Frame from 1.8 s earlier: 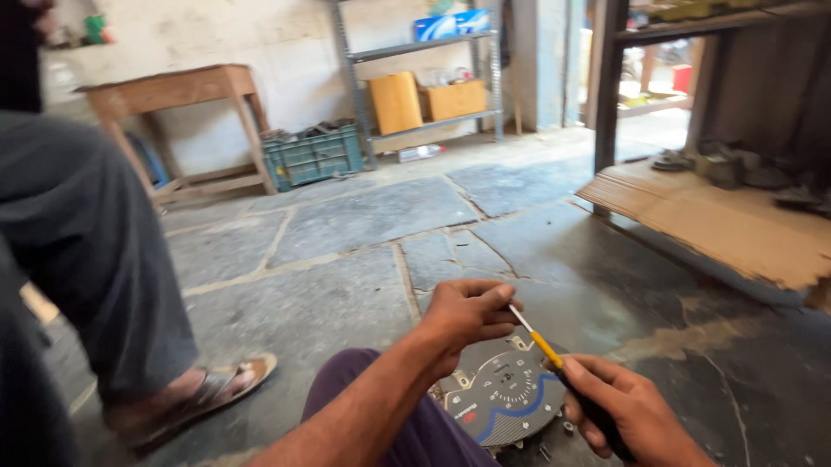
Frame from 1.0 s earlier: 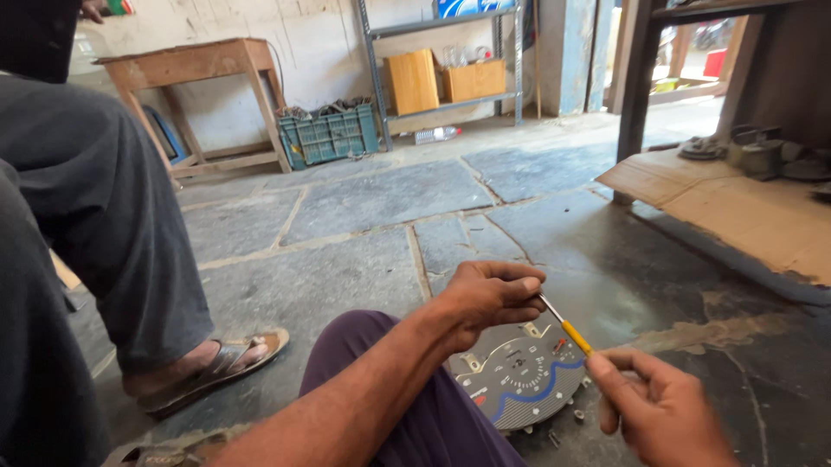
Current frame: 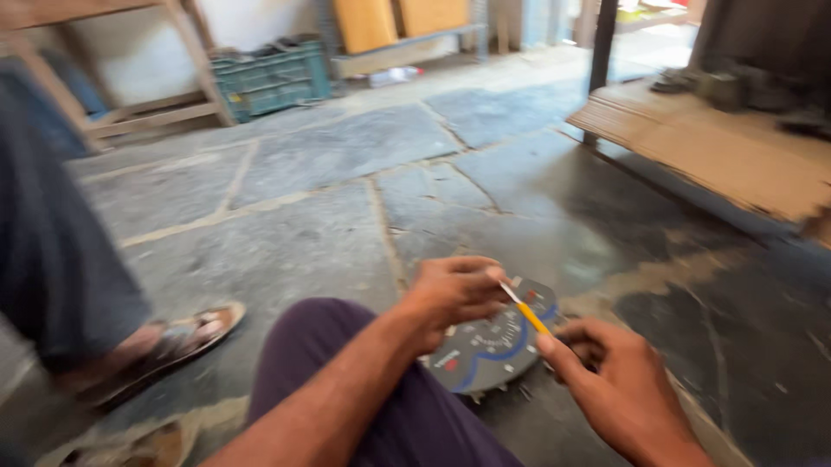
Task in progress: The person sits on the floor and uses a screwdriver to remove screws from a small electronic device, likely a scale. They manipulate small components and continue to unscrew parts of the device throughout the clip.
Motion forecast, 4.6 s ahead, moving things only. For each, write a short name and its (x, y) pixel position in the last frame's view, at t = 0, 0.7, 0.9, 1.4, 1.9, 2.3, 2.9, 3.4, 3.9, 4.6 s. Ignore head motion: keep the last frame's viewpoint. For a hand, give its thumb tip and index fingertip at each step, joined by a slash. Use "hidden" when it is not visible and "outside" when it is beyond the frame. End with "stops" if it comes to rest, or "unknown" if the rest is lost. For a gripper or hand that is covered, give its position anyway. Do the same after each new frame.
screwdriver with yellow sleeve and dark handle: (551, 339) (522, 306) (530, 309) (546, 335) (560, 308) (584, 304) (592, 301) (593, 319) (602, 328) (605, 326)
small metal screw with fitting: hidden hidden hidden hidden hidden (510, 266) (520, 267) (531, 260) (543, 265) (550, 262)
left hand: (496, 272)/(499, 269) (454, 255)/(461, 253) (461, 258)/(468, 258) (481, 273)/(490, 273) (500, 254)/(505, 261) (504, 256)/(514, 262) (512, 255)/(524, 257) (522, 249)/(534, 248) (536, 253)/(549, 254) (541, 251)/(556, 251)
right hand: (543, 346)/(559, 351) (518, 438)/(531, 427) (554, 426)/(562, 407) (564, 389)/(569, 343) (579, 331)/(584, 301) (621, 305)/(606, 301) (606, 319)/(614, 299) (634, 317)/(594, 339) (624, 317)/(594, 339) (598, 318)/(599, 342)

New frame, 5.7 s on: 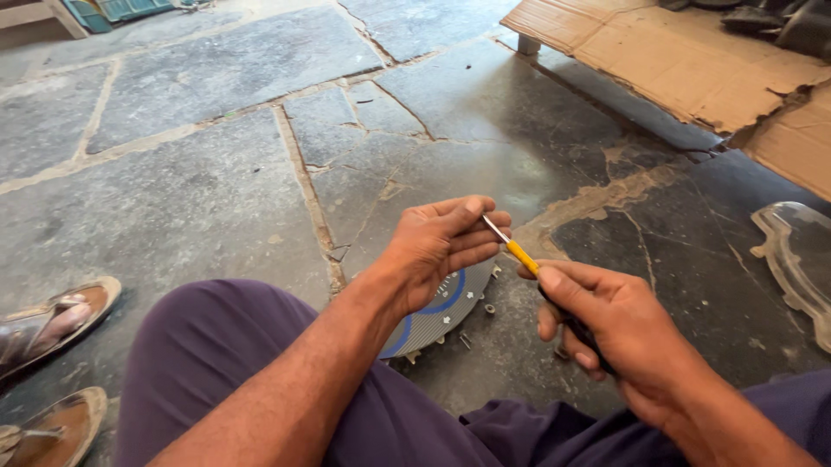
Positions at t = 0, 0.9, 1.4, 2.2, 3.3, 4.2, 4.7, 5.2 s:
screwdriver with yellow sleeve and dark handle: (545, 280) (550, 247) (555, 244) (568, 241) (576, 250) (570, 252) (564, 244) (567, 252)
small metal screw with fitting: (482, 214) (458, 216) hidden hidden hidden hidden (466, 230) (471, 222)
left hand: (475, 200)/(491, 204) (446, 203)/(456, 215) (451, 211)/(456, 221) (461, 212)/(461, 226) (467, 227)/(462, 233) (465, 229)/(461, 232) (461, 220)/(461, 222) (462, 212)/(465, 214)
right hand: (547, 273)/(525, 276) (594, 249)/(582, 244) (598, 247)/(604, 232) (609, 242)/(605, 235) (626, 226)/(611, 231) (627, 227)/(608, 230) (605, 242)/(605, 231) (623, 226)/(590, 250)

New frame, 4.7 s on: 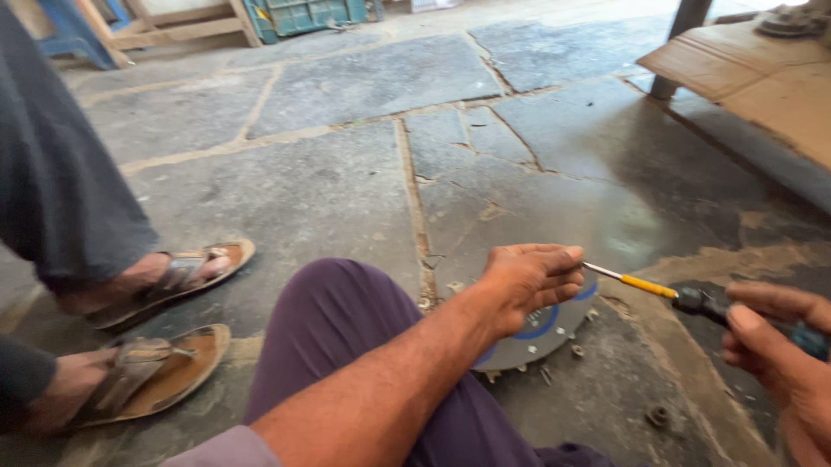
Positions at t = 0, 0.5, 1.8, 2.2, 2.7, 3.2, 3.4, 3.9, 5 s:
screwdriver with yellow sleeve and dark handle: (689, 300) (694, 308) (702, 297) (698, 303) (702, 295) (694, 301) (696, 299) (675, 332) (749, 339)
small metal screw with fitting: (580, 263) (587, 257) (586, 255) (586, 255) (584, 254) (584, 254) (582, 257) (585, 263) (675, 302)
left hand: (578, 253)/(576, 254) (581, 245)/(581, 247) (582, 240)/(581, 241) (583, 240)/(580, 243) (582, 239)/(579, 243) (582, 237)/(580, 245) (580, 240)/(575, 244) (585, 246)/(579, 249) (670, 286)/(670, 301)
right hand: (743, 308)/(742, 296) (772, 294)/(722, 312) (738, 321)/(735, 303) (787, 287)/(729, 303) (759, 317)/(748, 298) (737, 316)/(724, 297) (740, 315)/(737, 285) (679, 365)/(687, 319) (679, 310)/(680, 306)

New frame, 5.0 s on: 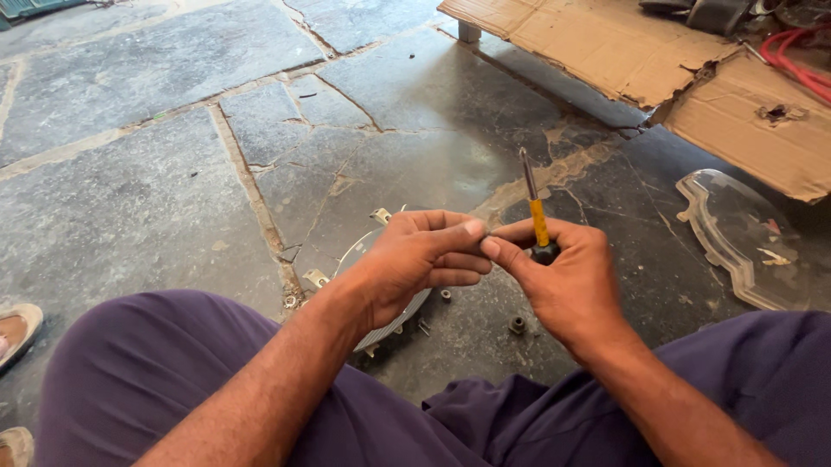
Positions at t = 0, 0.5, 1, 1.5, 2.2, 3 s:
left hand: (476, 221)/(484, 234) (460, 194)/(469, 260) (467, 206)/(465, 258) (477, 210)/(485, 225) (478, 215)/(487, 240) (473, 213)/(482, 254)

